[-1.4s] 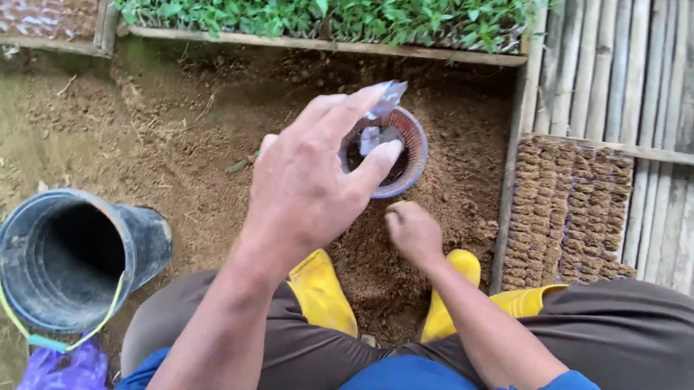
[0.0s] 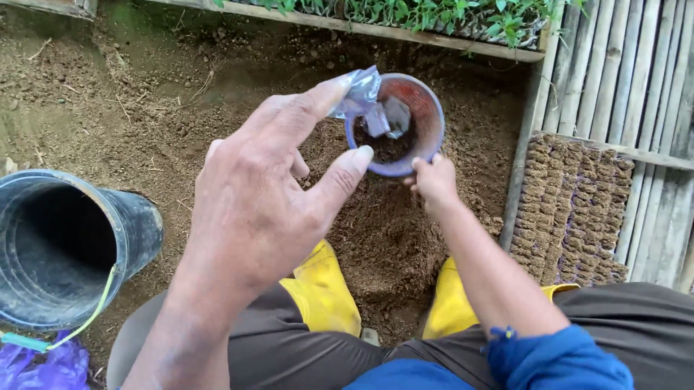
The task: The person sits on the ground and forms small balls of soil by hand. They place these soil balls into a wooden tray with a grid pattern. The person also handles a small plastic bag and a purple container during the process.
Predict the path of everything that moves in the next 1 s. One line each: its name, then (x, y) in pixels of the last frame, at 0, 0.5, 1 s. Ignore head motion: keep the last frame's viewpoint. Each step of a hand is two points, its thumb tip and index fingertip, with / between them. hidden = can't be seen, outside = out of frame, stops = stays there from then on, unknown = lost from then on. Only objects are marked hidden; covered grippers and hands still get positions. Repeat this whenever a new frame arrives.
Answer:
small clear plastic bag: (359, 92) (405, 88) (425, 113)
left hand: (364, 158)/(351, 78) (404, 143)/(398, 76) (433, 174)/(428, 131)
right hand: (413, 164)/(411, 161) (394, 194)/(414, 169) (427, 190)/(417, 202)

